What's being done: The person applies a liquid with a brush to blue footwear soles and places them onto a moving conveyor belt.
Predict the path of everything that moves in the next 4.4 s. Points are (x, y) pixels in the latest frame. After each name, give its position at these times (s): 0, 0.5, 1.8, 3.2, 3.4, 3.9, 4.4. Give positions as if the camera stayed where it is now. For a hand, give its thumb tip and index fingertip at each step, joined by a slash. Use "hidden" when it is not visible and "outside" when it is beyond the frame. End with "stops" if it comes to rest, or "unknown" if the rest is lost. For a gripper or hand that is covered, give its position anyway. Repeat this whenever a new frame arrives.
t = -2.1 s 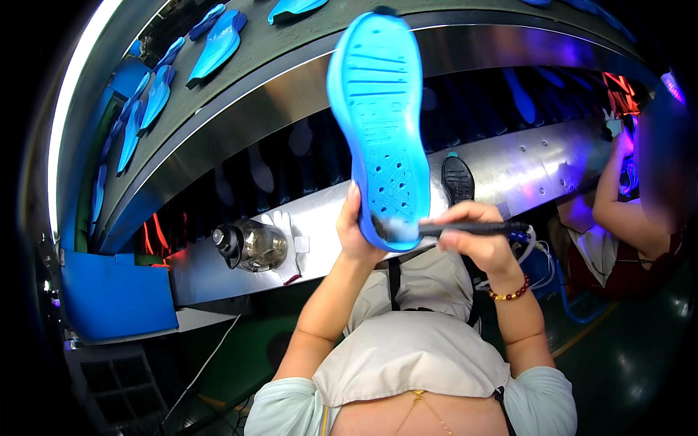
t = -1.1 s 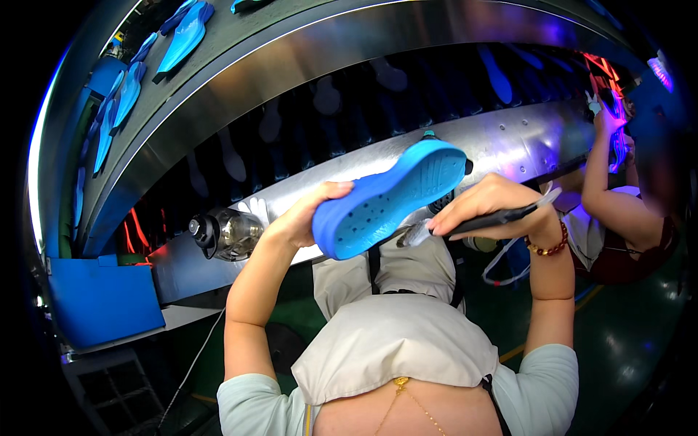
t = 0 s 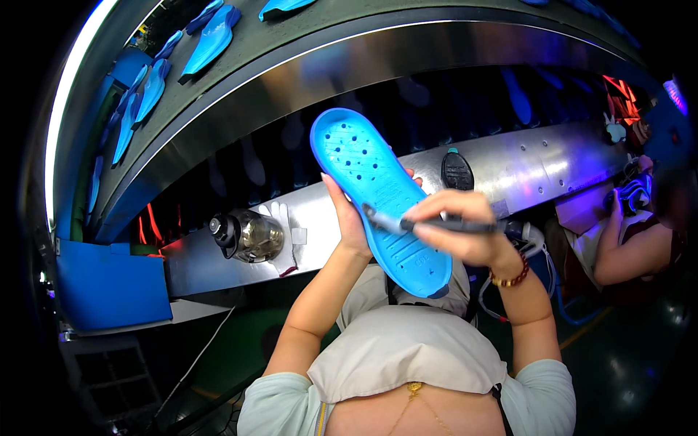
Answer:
blue shoe sole: (382, 203) (342, 174) (453, 175) (408, 186) (411, 175) (405, 172) outside
black-handled brush with tube: (436, 225) (459, 235) (472, 244) (434, 154) (459, 135) (467, 213) (490, 205)
left hand: (314, 175)/(382, 150) (272, 158)/(352, 125) (399, 157)/(425, 166) (398, 178)/(406, 178) (388, 180)/(397, 181) (364, 178)/(386, 179) outside
right hand: (427, 235)/(421, 222) (459, 259)/(447, 242) (457, 255)/(445, 247) (414, 157)/(423, 168) (442, 127)/(444, 138) (469, 206)/(459, 201) (498, 205)/(490, 201)

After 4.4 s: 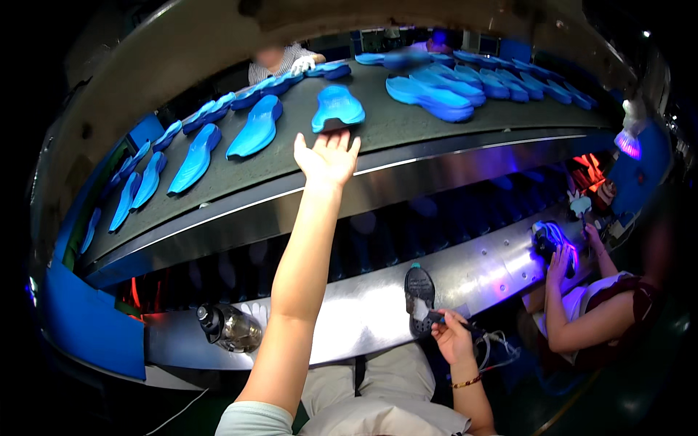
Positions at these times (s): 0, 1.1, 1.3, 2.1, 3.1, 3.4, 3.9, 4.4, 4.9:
left hand: (304, 129)/(339, 124) (441, 153)/(418, 154) (440, 152)/(418, 152) (439, 144)/(419, 149) (436, 150)/(420, 150) (426, 146)/(415, 141) (417, 143)/(412, 140) (420, 144)/(413, 141) (429, 147)/(425, 146)
right hand: (452, 316)/(445, 312) (451, 311)/(446, 307) (452, 305)/(442, 301) (444, 313)/(431, 310) (380, 324)/(385, 307) (371, 332)/(375, 313) unknown

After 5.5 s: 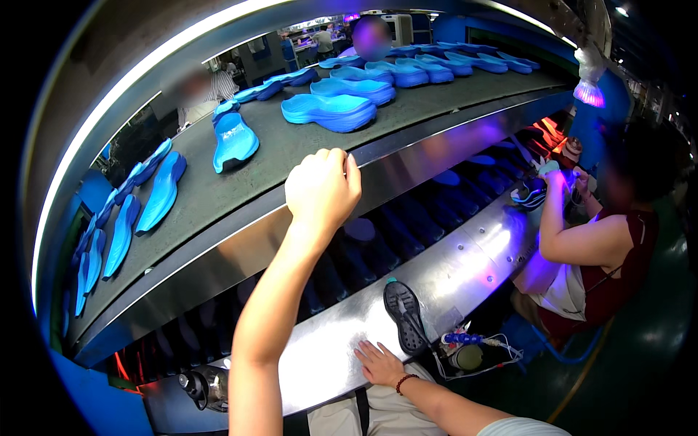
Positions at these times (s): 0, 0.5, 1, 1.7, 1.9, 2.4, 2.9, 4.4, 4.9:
blue shoe sole: (329, 111) (311, 110) (293, 109) (298, 98) (296, 97) (336, 92) (359, 98) (335, 354) (335, 354)
left hand: (349, 157)/(340, 159) (380, 113)/(353, 83) (325, 115)/(320, 97) (327, 106)/(337, 91) (324, 105)/(334, 92) (367, 101)/(381, 91) (379, 125)/(371, 113) (320, 412)/(324, 417) (319, 415)/(327, 417)

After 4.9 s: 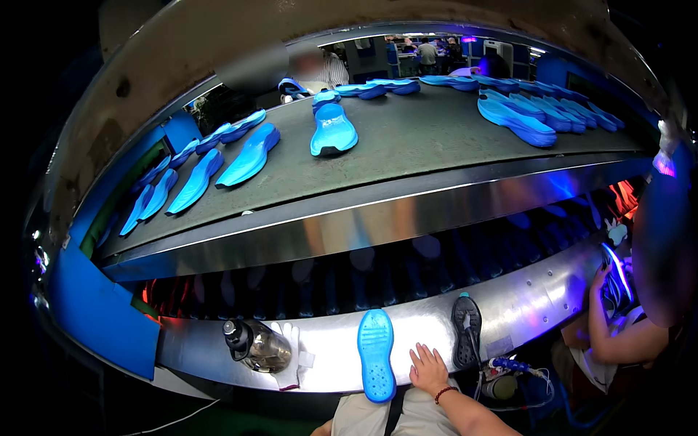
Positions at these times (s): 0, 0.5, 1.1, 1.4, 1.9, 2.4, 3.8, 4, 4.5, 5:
black-handled brush with tube: (472, 342) (472, 342) (472, 342) (472, 342) (472, 342) (472, 342) (480, 333) (483, 330) (485, 330) (488, 335)
blue shoe sole: (376, 355) (376, 355) (376, 355) (376, 355) (376, 355) (376, 355) (380, 356) (382, 355) (381, 355) (353, 371)
left hand: (329, 408)/(334, 412) (329, 410)/(333, 413) (323, 410)/(333, 412) (326, 406)/(333, 410) (299, 417)/(303, 420) (359, 396)/(359, 400) (375, 385)/(380, 394) (376, 385)/(380, 395) (377, 388)/(381, 395) (333, 394)/(367, 379)
right hand: (413, 368)/(411, 352) (419, 390)/(422, 376) (467, 405)/(474, 399) (469, 402)/(473, 399) (475, 409)/(474, 409) (485, 380)/(464, 390) (470, 324)/(472, 321) (474, 323)/(475, 321) (483, 321)/(480, 320) (482, 331)/(479, 324)

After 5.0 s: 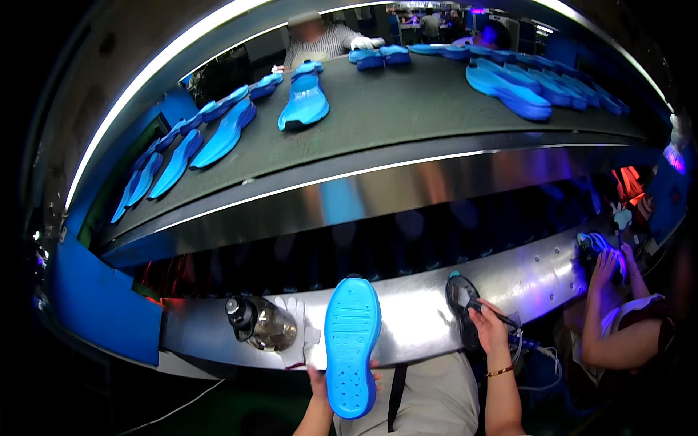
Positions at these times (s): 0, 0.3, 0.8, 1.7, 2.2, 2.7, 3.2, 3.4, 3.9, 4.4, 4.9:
black-handled brush with tube: (489, 312) (469, 308) (449, 277) (445, 316) (453, 317) (456, 371) (450, 364) (454, 338) (448, 359) (469, 379) (475, 367)
blue shoe sole: (352, 347) (401, 315) (419, 324) (410, 326) (401, 314) (348, 313) (336, 301) (339, 297) (441, 292) (425, 352) (407, 340)
left hand: (333, 371)/(367, 355) (362, 314)/(413, 309) (377, 310)/(433, 304) (359, 310)/(418, 299) (341, 312)/(389, 287) (306, 337)/(361, 281) (280, 319)/(345, 270) (285, 315)/(352, 266) (380, 315)/(411, 302) (398, 340)/(413, 346) (353, 332)/(379, 334)
right hand: (483, 308)/(480, 300) (470, 310)/(464, 297) (450, 277)/(445, 271) (429, 327)/(423, 315) (439, 336)/(433, 325) (447, 376)/(442, 365) (447, 372)/(441, 362) (452, 350)/(444, 337) (437, 381)/(428, 370) (459, 387)/(448, 378) (465, 377)/(456, 367)

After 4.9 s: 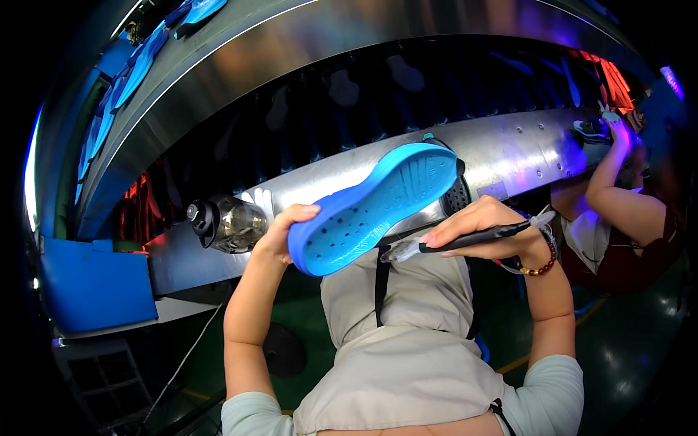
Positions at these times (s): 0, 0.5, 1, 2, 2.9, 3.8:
black-handled brush with tube: (458, 240) (425, 218) (429, 250) (456, 188) (467, 215) (500, 188)
blue shoe sole: (374, 209) (339, 193) (341, 197) (327, 110) (398, 58) (409, 170)
left hand: (307, 207)/(341, 207) (284, 170)/(344, 156) (287, 172)/(348, 152) (246, 103)/(324, 71) (332, 77)/(375, 62) (371, 146)/(389, 161)
right hand: (446, 252)/(433, 239) (416, 228)/(407, 214) (409, 250)/(404, 241) (462, 194)/(444, 172) (448, 228)/(436, 211) (490, 206)/(469, 192)

